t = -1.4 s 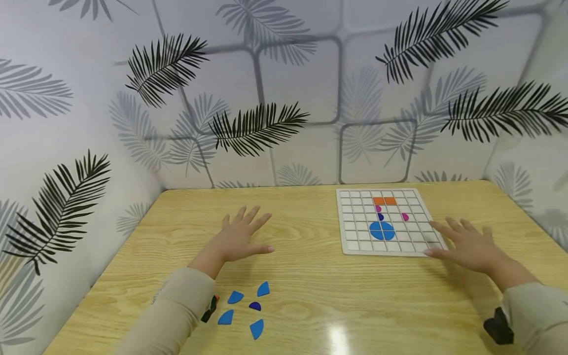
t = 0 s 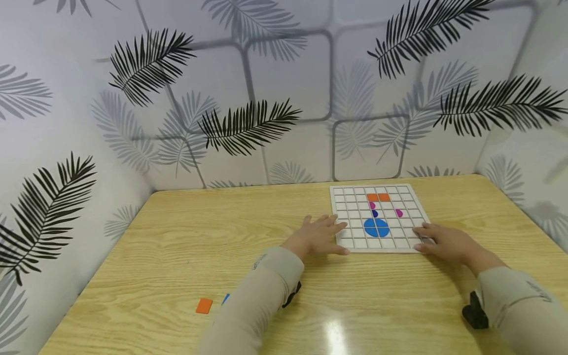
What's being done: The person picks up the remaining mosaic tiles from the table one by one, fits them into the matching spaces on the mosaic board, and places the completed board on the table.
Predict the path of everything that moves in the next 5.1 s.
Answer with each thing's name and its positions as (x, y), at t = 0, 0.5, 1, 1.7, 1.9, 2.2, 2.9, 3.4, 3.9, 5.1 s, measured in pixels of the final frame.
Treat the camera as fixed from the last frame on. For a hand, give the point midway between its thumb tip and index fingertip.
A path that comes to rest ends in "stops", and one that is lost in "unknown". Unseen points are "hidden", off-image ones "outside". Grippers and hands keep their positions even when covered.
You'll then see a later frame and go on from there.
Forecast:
white gridded mosaic board: (382, 217) (382, 218) (381, 219) (370, 228) (366, 231) (358, 235) (338, 244) stops
right hand: (404, 232) (404, 233) (403, 236) (396, 245) (391, 248) (387, 254) (374, 261) stops

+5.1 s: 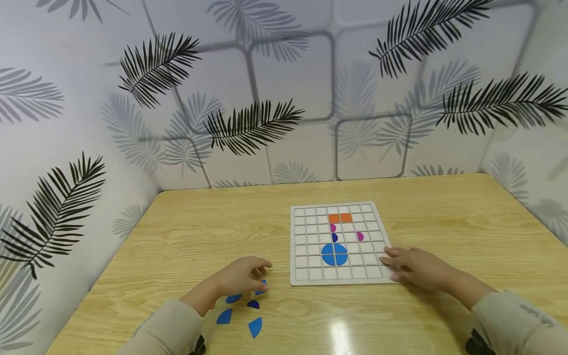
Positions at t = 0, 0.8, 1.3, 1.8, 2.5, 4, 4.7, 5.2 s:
blue quarter-circle tile: (262, 288) (265, 288) (264, 289) (266, 287) (298, 276) (352, 258) (368, 256) (370, 257)
left hand: (274, 268) (267, 280) (268, 282) (271, 279) (301, 267) (352, 247) (367, 245) (369, 247)

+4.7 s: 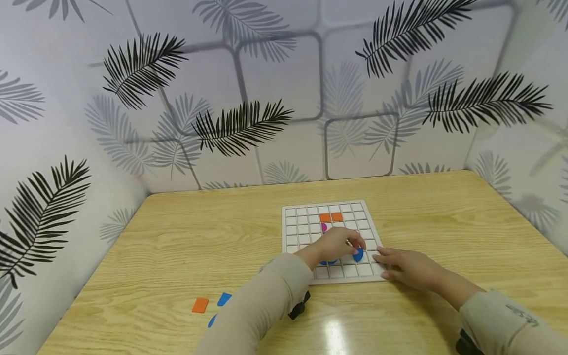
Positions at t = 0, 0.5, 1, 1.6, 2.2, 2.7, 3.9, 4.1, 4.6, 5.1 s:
left hand: (357, 244) (359, 246) (360, 247) (358, 247) (350, 246) (333, 249) (270, 256) (260, 262) (238, 277) (235, 287)

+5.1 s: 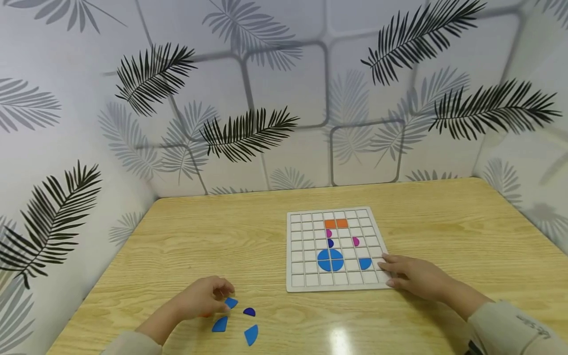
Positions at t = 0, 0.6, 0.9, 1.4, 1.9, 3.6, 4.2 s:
blue quarter-circle tile: (231, 304) (231, 305) (231, 303) (231, 303) (246, 284) (312, 250) (338, 259)
left hand: (239, 291) (240, 294) (240, 295) (241, 291) (253, 272) (314, 241) (336, 248)

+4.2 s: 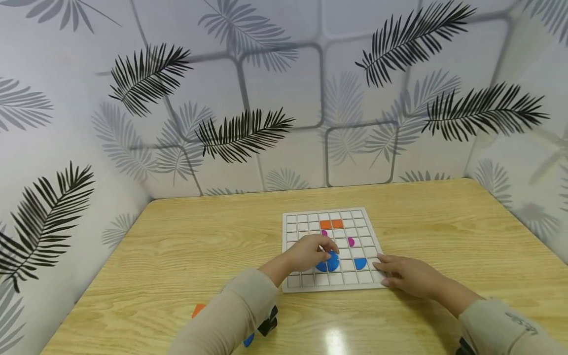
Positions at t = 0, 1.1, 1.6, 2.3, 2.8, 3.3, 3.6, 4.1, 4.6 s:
blue quarter-circle tile: (333, 259) (350, 265) stops
left hand: (331, 248) (348, 254) stops

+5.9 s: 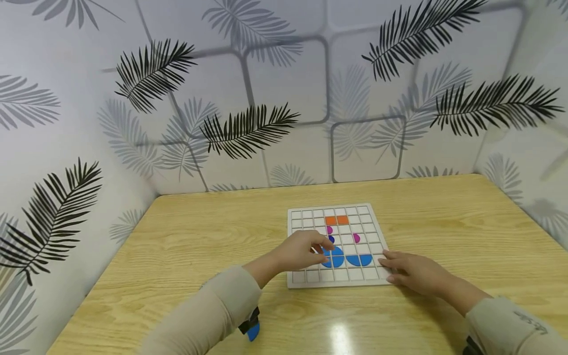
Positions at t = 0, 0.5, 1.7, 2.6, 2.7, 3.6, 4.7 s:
blue quarter-circle tile: hidden hidden (221, 322) (223, 317) (223, 316) (226, 313) (298, 282)
left hand: (329, 248) (308, 255) (244, 294) (234, 309) (234, 308) (239, 298) (303, 268)

